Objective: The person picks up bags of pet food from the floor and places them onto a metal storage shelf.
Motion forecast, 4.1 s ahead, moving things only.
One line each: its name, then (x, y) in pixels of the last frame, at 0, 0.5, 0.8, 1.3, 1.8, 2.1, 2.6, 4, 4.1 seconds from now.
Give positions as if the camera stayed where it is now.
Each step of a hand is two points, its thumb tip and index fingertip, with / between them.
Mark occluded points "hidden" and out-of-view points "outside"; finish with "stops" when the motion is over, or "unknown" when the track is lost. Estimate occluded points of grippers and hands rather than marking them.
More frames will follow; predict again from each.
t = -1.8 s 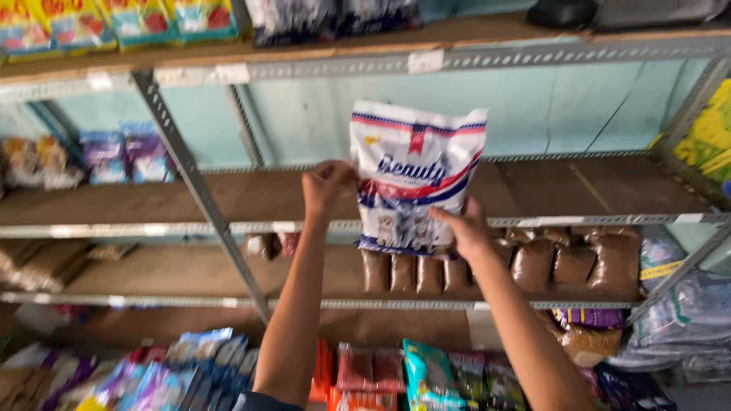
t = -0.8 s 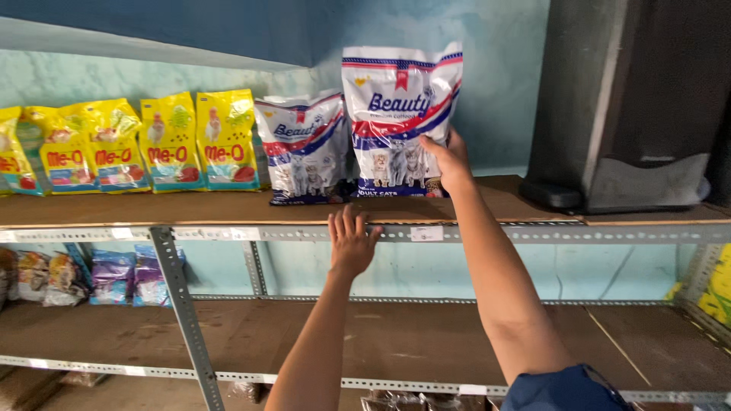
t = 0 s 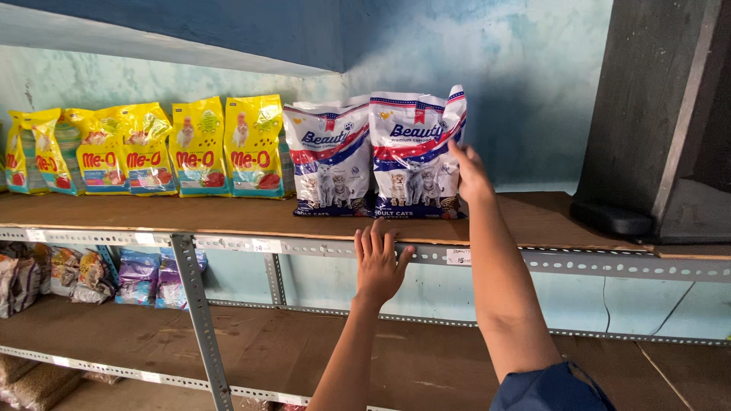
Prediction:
right hand: (443, 134)/(454, 142) (464, 131)/(466, 137) (466, 136)/(466, 142) (461, 141)/(474, 139) (459, 162)/(460, 170) (461, 126)/(474, 110) (461, 99)/(466, 90) (428, 91)/(440, 86) (436, 93)/(433, 95)

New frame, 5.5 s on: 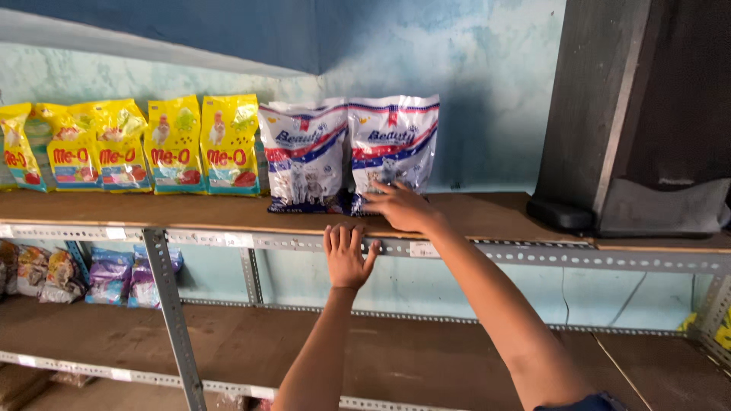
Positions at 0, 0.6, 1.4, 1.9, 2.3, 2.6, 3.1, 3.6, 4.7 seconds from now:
white Beauty cat food bag: (392, 154) (376, 237) stops
left hand: (382, 244)/(364, 229) (360, 307)/(340, 279) outside outside outside outside outside outside outside
right hand: (382, 214)/(360, 214) (422, 304)/(412, 276) outside outside outside outside outside outside outside

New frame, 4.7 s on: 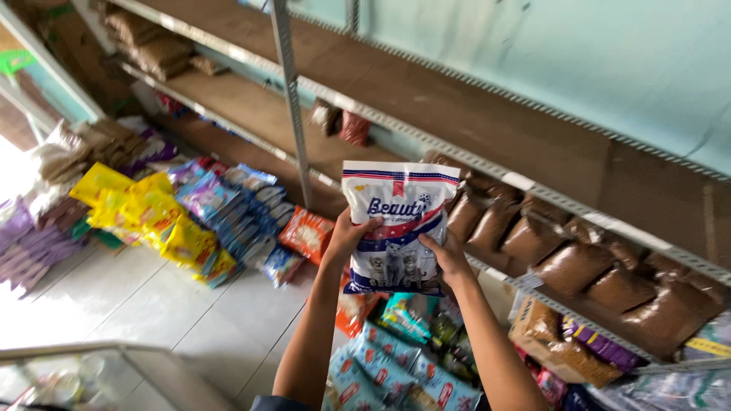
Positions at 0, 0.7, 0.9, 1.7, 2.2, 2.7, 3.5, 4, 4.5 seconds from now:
white Beauty cat food bag: (396, 229) (474, 119) (526, 39) outside outside outside outside outside outside
left hand: (392, 228)/(379, 215) (464, 81)/(457, 87) outside outside outside outside outside outside outside
right hand: (411, 237)/(421, 229) (467, 142)/(499, 134) (521, 68)/(559, 59) outside outside outside outside outside outside

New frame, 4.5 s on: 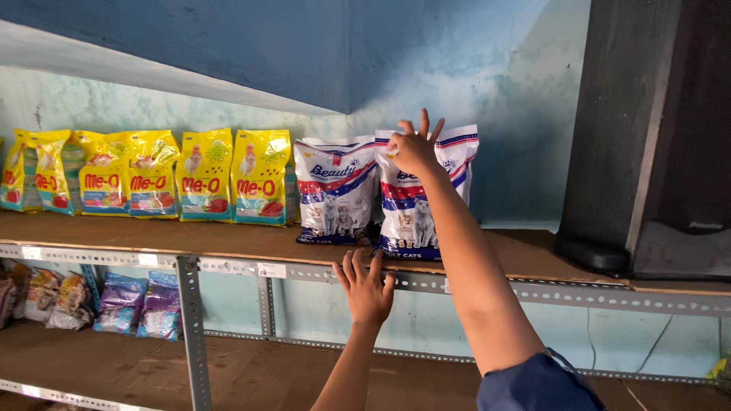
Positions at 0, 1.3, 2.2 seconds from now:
right hand: (397, 158)/(387, 151) (476, 156)/(474, 160) (467, 139)/(483, 123)

